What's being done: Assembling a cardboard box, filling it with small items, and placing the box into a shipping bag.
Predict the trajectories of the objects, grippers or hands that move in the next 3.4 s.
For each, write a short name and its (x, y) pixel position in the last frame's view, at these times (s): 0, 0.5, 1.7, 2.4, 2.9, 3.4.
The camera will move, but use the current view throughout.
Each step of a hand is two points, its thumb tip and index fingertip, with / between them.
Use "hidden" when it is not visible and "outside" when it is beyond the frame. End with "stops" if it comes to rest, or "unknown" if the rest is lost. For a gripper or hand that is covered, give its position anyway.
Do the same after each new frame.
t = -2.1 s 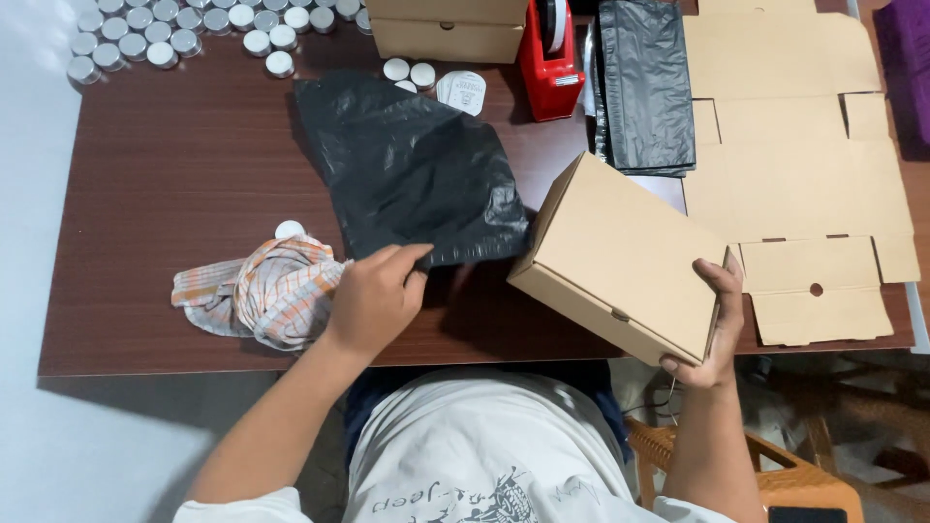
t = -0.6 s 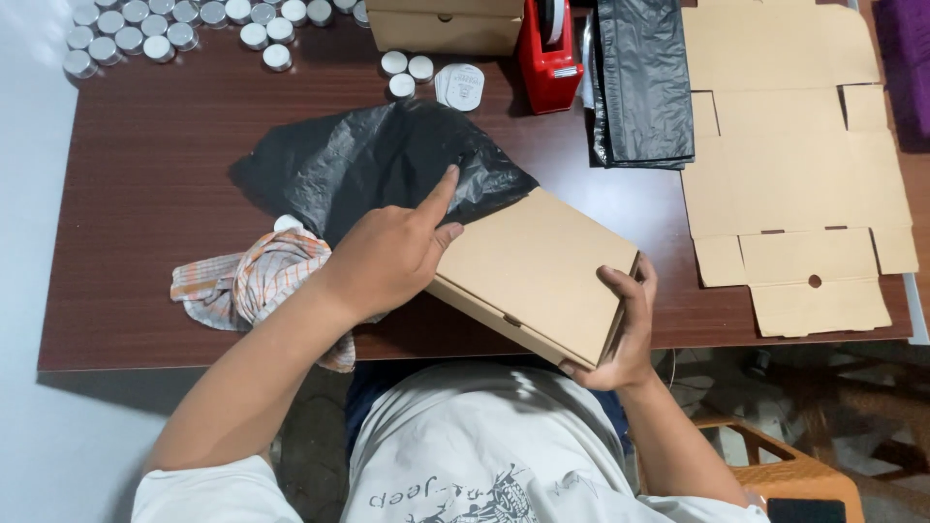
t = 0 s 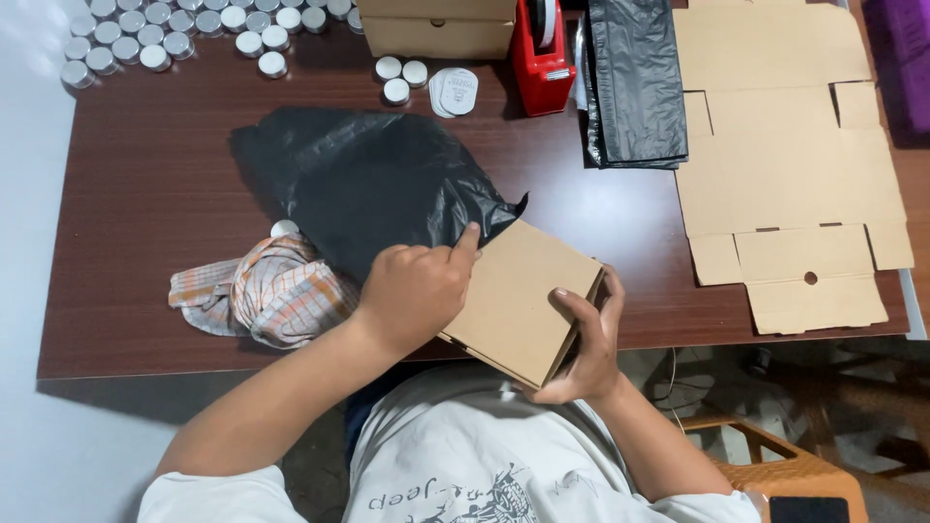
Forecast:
closed brown cardboard box: (520, 302) (526, 297) (559, 278) hidden hidden hidden
black plastic shipping bag: (378, 189) (387, 187) (430, 217) (426, 227) (435, 260) (439, 276)
left hand: (458, 264)/(474, 230) (448, 281)/(463, 259) (485, 341)/(427, 280) (461, 349)/(399, 282) (399, 355)/(403, 340) (393, 367)/(392, 329)
right hand: (509, 384)/(561, 298) (508, 378)/(563, 293) (539, 298)/(535, 218) (515, 314)/(514, 221) (539, 301)/(539, 287) (520, 314)/(523, 264)

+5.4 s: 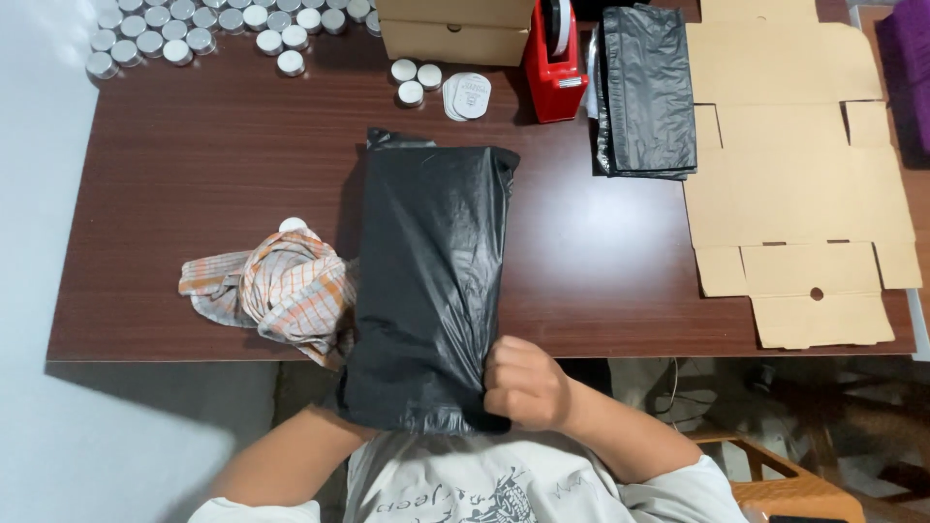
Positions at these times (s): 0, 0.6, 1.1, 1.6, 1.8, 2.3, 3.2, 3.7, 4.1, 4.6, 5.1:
black plastic shipping bag: (430, 283) (432, 278) (435, 274) (456, 278) (460, 282) (457, 271) (453, 270) (452, 269) (450, 262) (458, 273) (495, 179)
left hand: (703, 385)/(682, 385) (523, 283)/(514, 285) unknown
right hand: (489, 401)/(488, 401) (498, 369)/(496, 356) (503, 391)/(492, 367) (536, 346)/(543, 344) (554, 334)/(562, 337) (576, 340)/(572, 343) (568, 337)/(534, 295) (541, 329)/(535, 334) (541, 321)/(536, 327) (552, 312)/(548, 314) (637, 93)/(663, 109)

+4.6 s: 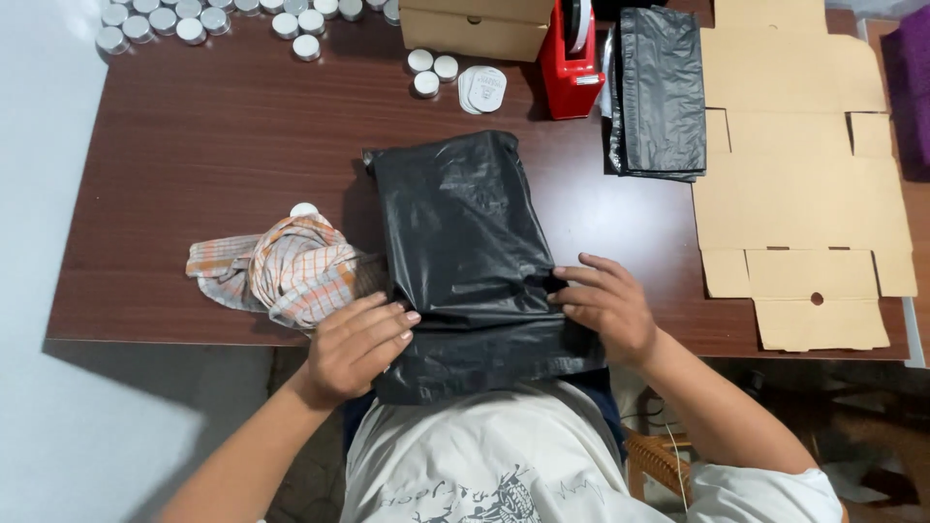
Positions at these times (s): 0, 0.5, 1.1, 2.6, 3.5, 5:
black plastic shipping bag: (472, 264) (520, 170) (505, 158) (542, 149) (548, 141) (533, 189)
left hand: (406, 346)/(418, 335) (402, 107)/(394, 126) (389, 90)/(396, 91) (395, 98)/(370, 97) (450, 247)/(439, 150) (438, 191)/(432, 121)
right hand: (563, 306)/(559, 308) (662, 91)/(687, 108) (617, 156)/(636, 135) (732, 149)/(733, 63) (563, 251)/(579, 203) (671, 178)/(731, 87)

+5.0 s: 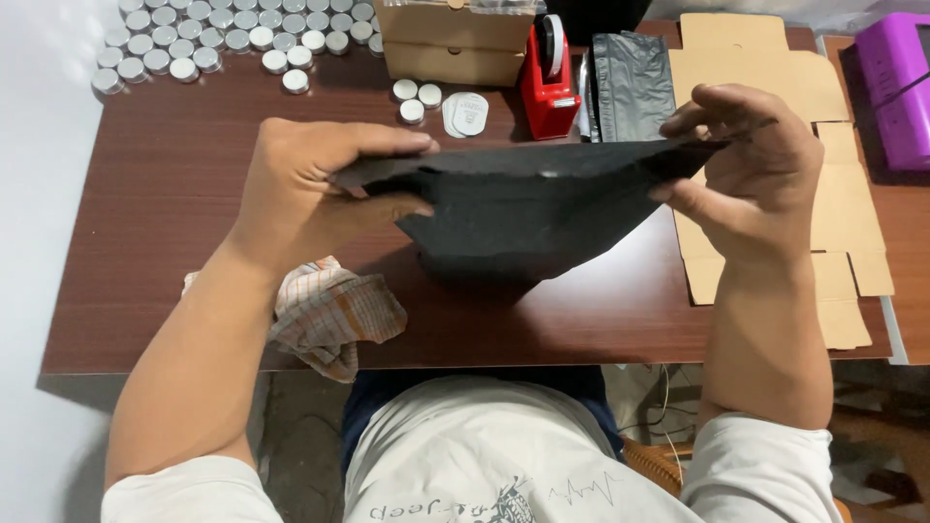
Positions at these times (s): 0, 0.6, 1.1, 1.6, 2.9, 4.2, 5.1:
black plastic shipping bag: (523, 206) (528, 247) (519, 246) (512, 235) (510, 233) (511, 235) (508, 228)
piece of clear tape: hidden hidden hidden hidden hidden (569, 99) (655, 160)
left hand: (433, 212)/(425, 147) (410, 274)/(398, 276) (416, 312)/(368, 283) (421, 284)/(393, 258) (476, 282)/(473, 266) (481, 280)/(478, 272) (475, 272)/(473, 267)
right hand: (652, 191)/(700, 105) (643, 258)/(640, 255) (647, 295)/(642, 270) (594, 254)/(638, 235) (595, 266)/(630, 240) (566, 78)/(562, 87) (671, 142)/(662, 146)

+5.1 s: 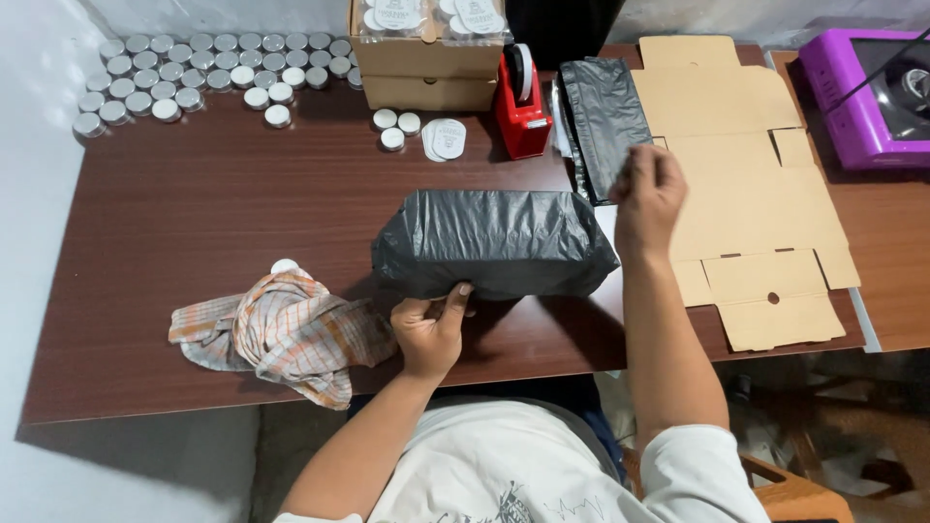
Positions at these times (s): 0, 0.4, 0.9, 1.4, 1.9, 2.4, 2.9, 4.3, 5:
black plastic shipping bag: (491, 244) (490, 244) (492, 242) (487, 233) (485, 230) (504, 253) (497, 266) (496, 258) (499, 250)
piece of clear tape: (625, 171) (489, 298) (485, 289) hidden hidden hidden hidden hidden hidden
left hand: (462, 288)/(460, 284) (461, 287)/(459, 286) (461, 285)/(460, 288) (464, 282)/(465, 294) (440, 296)/(441, 299) (419, 306)/(408, 286) (460, 317)/(423, 250) (443, 328)/(443, 269) (491, 238)/(469, 188)
right hand: (638, 154)/(630, 158) (498, 302)/(492, 306) (495, 281)/(490, 300) (490, 280)/(496, 306) (520, 280)/(521, 255) (536, 288)/(556, 259) (503, 336)/(503, 289) (575, 325)/(581, 265) (516, 222)/(516, 173)

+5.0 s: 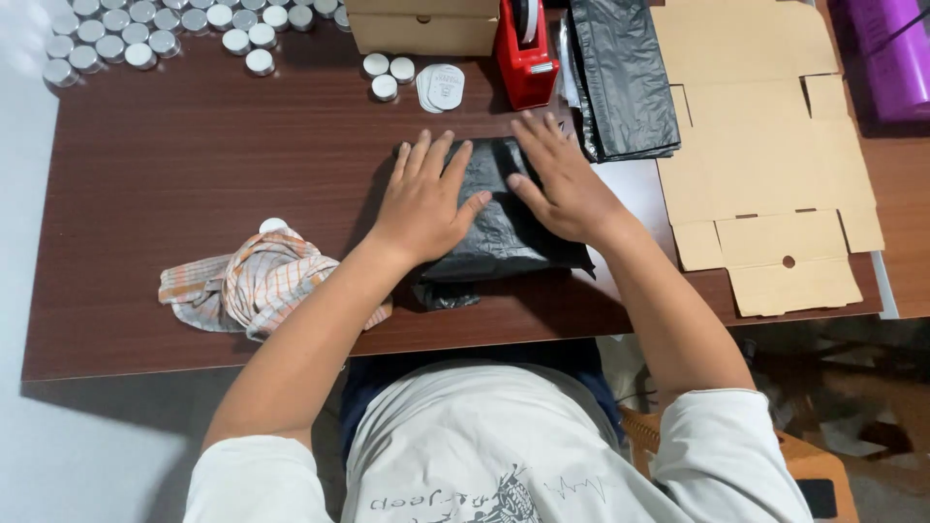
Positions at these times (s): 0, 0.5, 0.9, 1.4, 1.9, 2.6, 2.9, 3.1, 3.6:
left hand: (488, 197)/(465, 142) (484, 218)/(431, 144) (466, 255)/(411, 184) (432, 283)/(409, 248) (425, 275)/(409, 271) (418, 268)/(414, 264) (440, 262)/(414, 263) (432, 252)/(416, 264) (451, 277)/(422, 289)
right hand: (515, 180)/(517, 126) (551, 181)/(561, 132) (545, 221)/(569, 166) (564, 262)/(581, 250) (558, 262)/(579, 260) (565, 252)/(571, 251) (563, 254)/(572, 250) (562, 252)/(571, 250) (689, 190)/(689, 176)

